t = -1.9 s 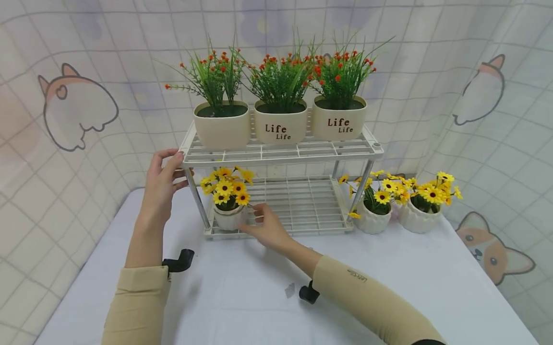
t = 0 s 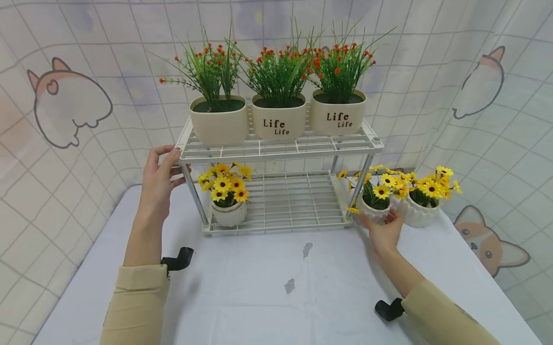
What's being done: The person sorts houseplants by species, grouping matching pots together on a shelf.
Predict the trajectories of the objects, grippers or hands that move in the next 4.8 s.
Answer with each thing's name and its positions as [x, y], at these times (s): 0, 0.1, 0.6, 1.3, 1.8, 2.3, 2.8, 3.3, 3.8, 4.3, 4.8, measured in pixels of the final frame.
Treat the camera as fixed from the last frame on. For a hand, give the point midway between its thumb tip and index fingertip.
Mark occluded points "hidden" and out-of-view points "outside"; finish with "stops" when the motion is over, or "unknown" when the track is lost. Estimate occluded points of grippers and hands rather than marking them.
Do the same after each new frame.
white pot of yellow daisies: [375, 199] [375, 199] [376, 200] [378, 202] [379, 210] [362, 218] [321, 214] [299, 205] [286, 198] [279, 194] [278, 195]
right hand: [372, 211] [371, 209] [369, 204] [373, 206] [374, 216] [355, 224] [318, 219] [297, 210] [286, 203] [278, 199] [285, 210]

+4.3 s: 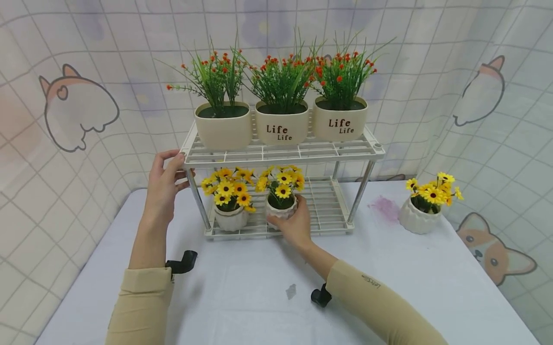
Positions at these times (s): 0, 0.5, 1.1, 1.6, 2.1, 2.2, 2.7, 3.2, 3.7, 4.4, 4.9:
white pot of yellow daisies: [426, 205] [426, 205] [426, 205] [426, 205] [426, 205] [426, 205] [426, 204] [426, 204] [425, 207] [422, 215] [404, 222]
right hand: [280, 203] [287, 215] [315, 231] [360, 225] [409, 216] [415, 216] [419, 209] [418, 206] [418, 208] [415, 216] [397, 226]

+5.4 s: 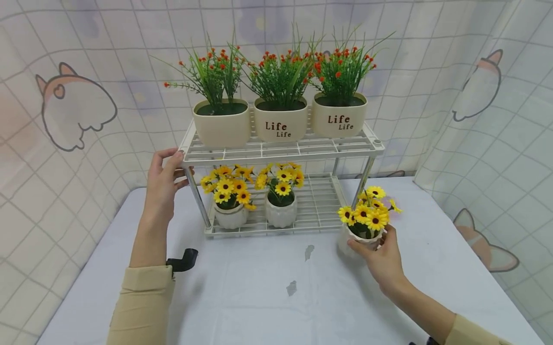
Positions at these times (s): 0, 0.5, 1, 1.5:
white pot of yellow daisies: [363, 224] [334, 214] [325, 200] hidden
right hand: [360, 227] [333, 216] [322, 202] unknown

